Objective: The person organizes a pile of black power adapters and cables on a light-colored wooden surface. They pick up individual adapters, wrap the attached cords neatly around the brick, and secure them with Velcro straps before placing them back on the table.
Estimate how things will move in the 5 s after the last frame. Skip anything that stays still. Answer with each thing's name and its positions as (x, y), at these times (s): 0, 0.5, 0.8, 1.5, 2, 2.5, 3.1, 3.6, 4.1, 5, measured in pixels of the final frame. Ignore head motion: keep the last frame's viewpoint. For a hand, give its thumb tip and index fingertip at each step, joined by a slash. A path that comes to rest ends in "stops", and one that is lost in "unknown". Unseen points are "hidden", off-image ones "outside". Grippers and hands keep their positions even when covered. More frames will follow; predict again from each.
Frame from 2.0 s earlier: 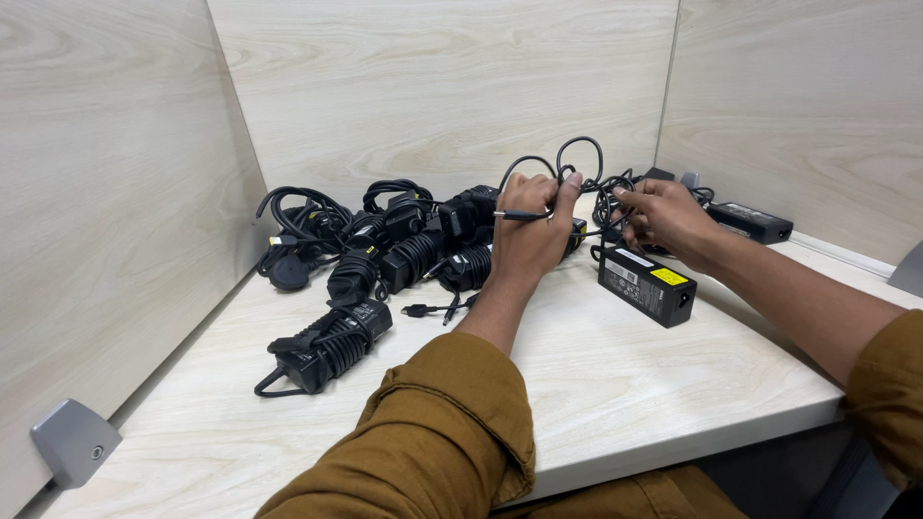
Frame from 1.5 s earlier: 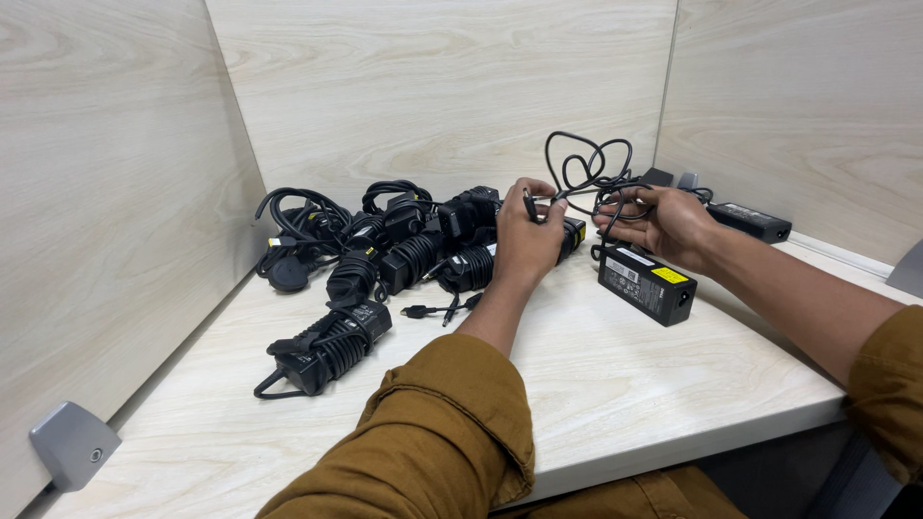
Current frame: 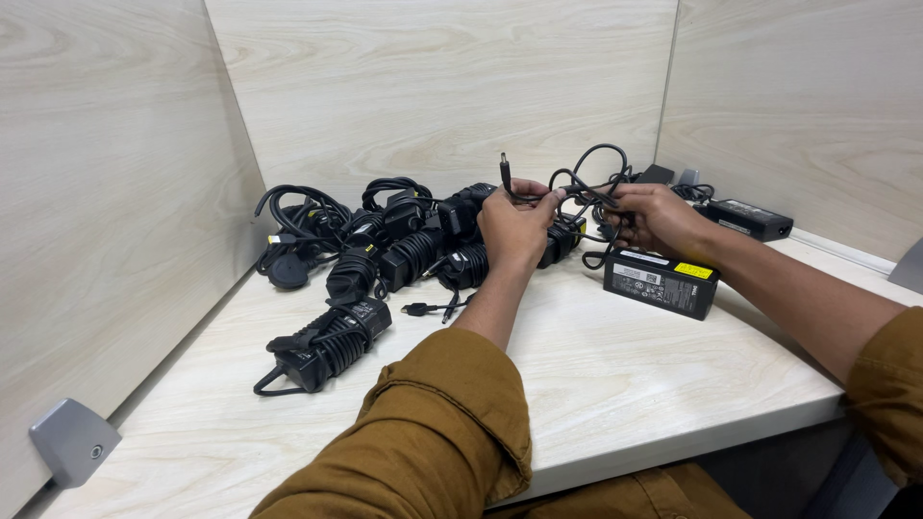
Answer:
black power adapter with yellow sticker and cord: (659, 284) (657, 283) (654, 282) (644, 278) (645, 279) (640, 282) (635, 277) (634, 280) (644, 268) (655, 257)
left hand: (558, 197)/(547, 198) (564, 204)/(555, 190) (556, 214)/(557, 185) (562, 218)/(565, 207) (545, 215)/(548, 204) (536, 213)/(559, 217) (599, 237)/(574, 185) (596, 257)/(580, 174) (541, 214)/(549, 214) (571, 222)/(592, 221)
right hand: (617, 199)/(592, 204) (617, 197)/(602, 220) (615, 214)/(623, 216) (606, 191)/(613, 214) (623, 171)/(633, 197) (600, 238)/(591, 239) (602, 209)/(601, 236) (604, 198)/(628, 216) (665, 177)/(666, 182) (632, 250)/(633, 248)

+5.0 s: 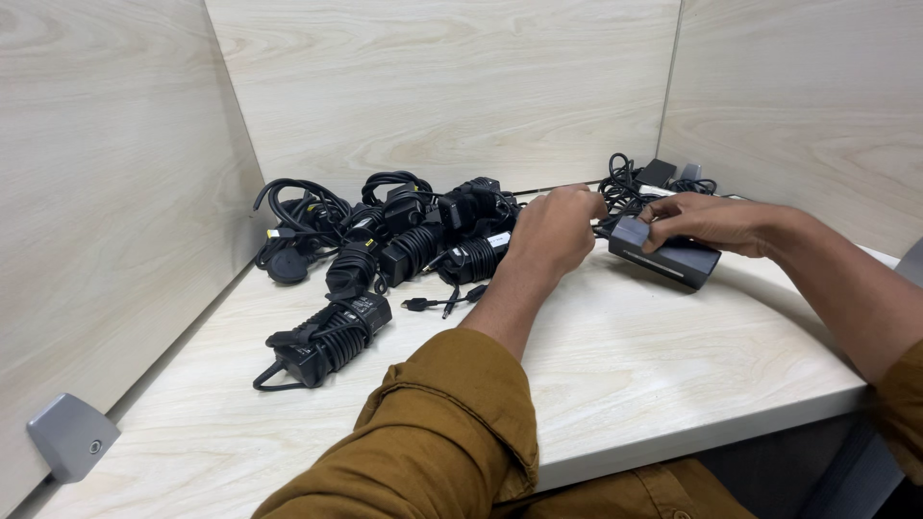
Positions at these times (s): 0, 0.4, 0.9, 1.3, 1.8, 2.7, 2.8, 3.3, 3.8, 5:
black power adapter with yellow sticker and cord: (663, 252) (686, 205) (669, 208) (645, 212) (636, 217) (636, 206) (633, 210) stops
left hand: (579, 217)/(600, 216) (567, 209)/(560, 155) (613, 195)/(616, 191) (587, 200)/(586, 190) (575, 207)/(597, 212) (595, 211)/(592, 212) (593, 205)/(592, 210) (601, 203)/(594, 211) (626, 287)/(613, 293) (603, 292)/(583, 292)
right hand: (640, 245)/(640, 243) (692, 168)/(636, 182) (677, 173)/(621, 191) (646, 194)/(610, 198) (629, 199)/(603, 203) (640, 166)/(611, 191) (632, 169)/(608, 194) (623, 171)/(605, 196) (613, 191)/(641, 187) (600, 224)/(643, 183)

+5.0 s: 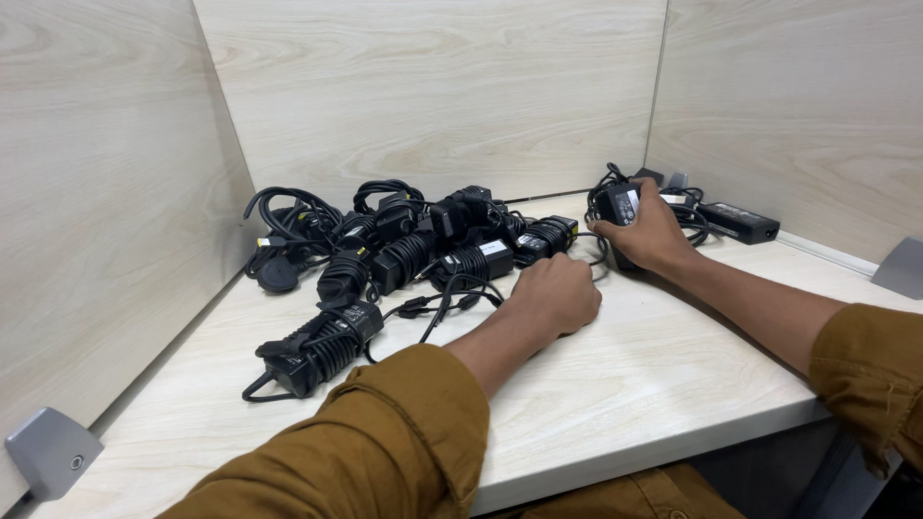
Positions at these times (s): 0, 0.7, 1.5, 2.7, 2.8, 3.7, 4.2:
black power adapter with yellow sticker and cord: (622, 221) (618, 223) (639, 211) (640, 208) (632, 210) (596, 235) (594, 239)
left hand: (592, 296)/(573, 296) (576, 253)/(571, 228) (597, 276)/(588, 275) (558, 240)/(557, 212) (570, 250)/(556, 209) (566, 240)/(563, 219) (561, 235)/(554, 193)
right hand: (590, 228)/(632, 188) (590, 234)/(619, 196) (607, 222)/(653, 173) (601, 201)/(643, 183) (594, 209)/(628, 188) (564, 250)/(572, 204) (566, 245)/(569, 204)

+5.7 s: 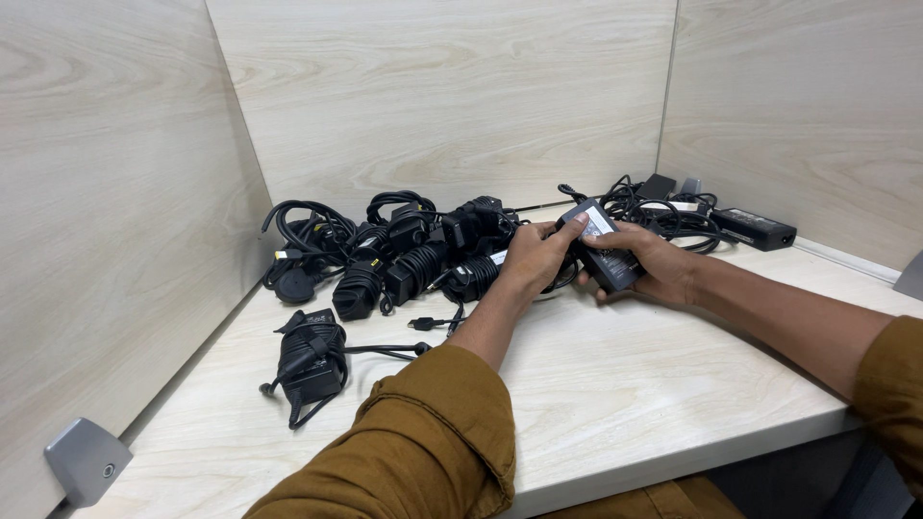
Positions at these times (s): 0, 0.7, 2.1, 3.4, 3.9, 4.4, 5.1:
black power adapter with yellow sticker and cord: (600, 247) (608, 239) (596, 228) (600, 239) (612, 214) stops
left hand: (583, 219)/(562, 237) (590, 255)/(576, 257) (596, 281)/(574, 268) (590, 229)/(570, 237) (567, 224)/(559, 213) (570, 216)/(566, 195) (554, 206)/(562, 234)
right hand: (586, 239)/(582, 237) (596, 228)/(586, 227) (586, 253)/(585, 210) (603, 245)/(588, 232) (606, 213)/(606, 214) (617, 202)/(604, 211) (613, 208)/(609, 212)

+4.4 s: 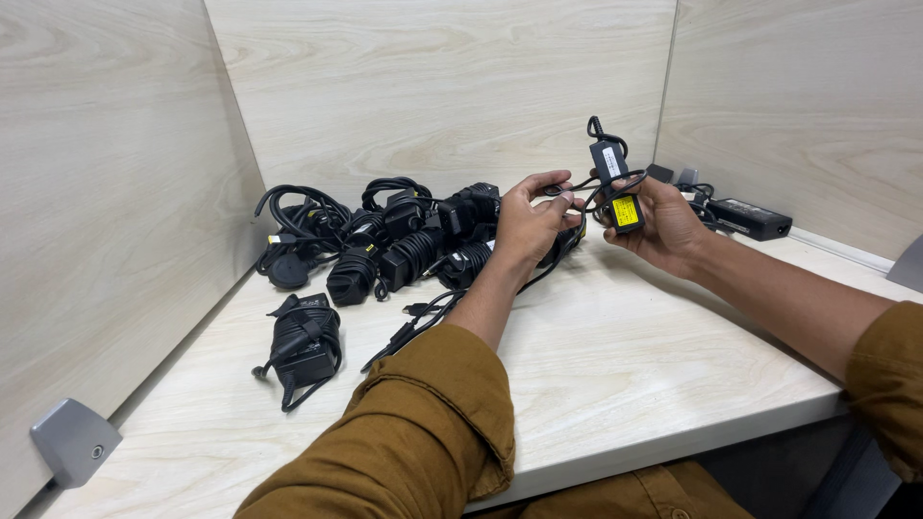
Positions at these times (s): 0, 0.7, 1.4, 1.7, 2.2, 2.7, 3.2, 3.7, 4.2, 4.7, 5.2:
black power adapter with yellow sticker and cord: (617, 187) (611, 192) (600, 204) (597, 199) (574, 212) (567, 218) (587, 203) (593, 205) (594, 205) (584, 206) (576, 205)
left hand: (568, 196)/(563, 176) (551, 187)/(559, 216) (546, 197)/(568, 210) (554, 202)/(571, 224) (567, 192)/(552, 240) (544, 188)/(544, 236) (551, 181)/(569, 228) (561, 188)/(557, 240) (560, 200)/(546, 241) (582, 190)/(564, 242) (589, 194)/(566, 231)
right hand: (614, 183)/(602, 192) (611, 189)/(607, 194) (590, 210)/(594, 190) (579, 228)/(599, 174) (570, 251)/(568, 174) (570, 219)/(582, 180) (601, 190)/(575, 222) (591, 195)/(585, 219) (585, 205)/(588, 218) (570, 239)/(587, 208) (568, 238)/(587, 203)

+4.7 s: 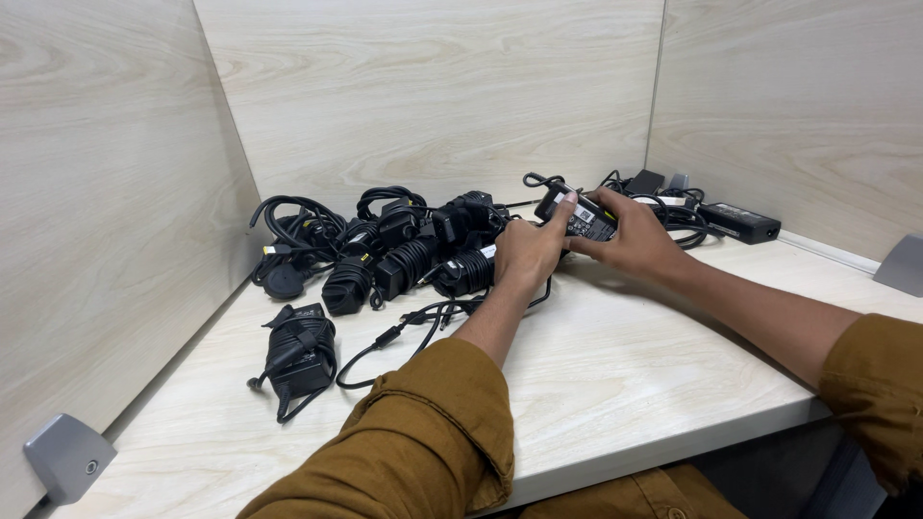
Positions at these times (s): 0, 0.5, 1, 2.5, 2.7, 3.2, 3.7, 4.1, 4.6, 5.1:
black power adapter with yellow sticker and cord: (578, 215) (570, 214) (588, 222) (605, 200) (601, 204) (590, 218) (585, 223) (582, 222) (578, 224) (569, 221)
left hand: (576, 200)/(559, 250) (583, 203)/(560, 239) (586, 203)/(572, 231) (569, 250)/(556, 217) (577, 248)/(553, 225) (557, 220)/(554, 246) (568, 210)/(558, 244) (560, 216)/(544, 254) (540, 227)/(550, 251) (558, 219)/(552, 251)
right hand: (565, 248)/(581, 217) (563, 247)/(581, 212) (602, 195)/(578, 245) (610, 177)/(607, 215) (607, 180)/(603, 212) (588, 203)/(592, 228) (580, 204)/(583, 236) (579, 220)/(576, 226) (567, 236)/(582, 218) (561, 248)/(577, 213)

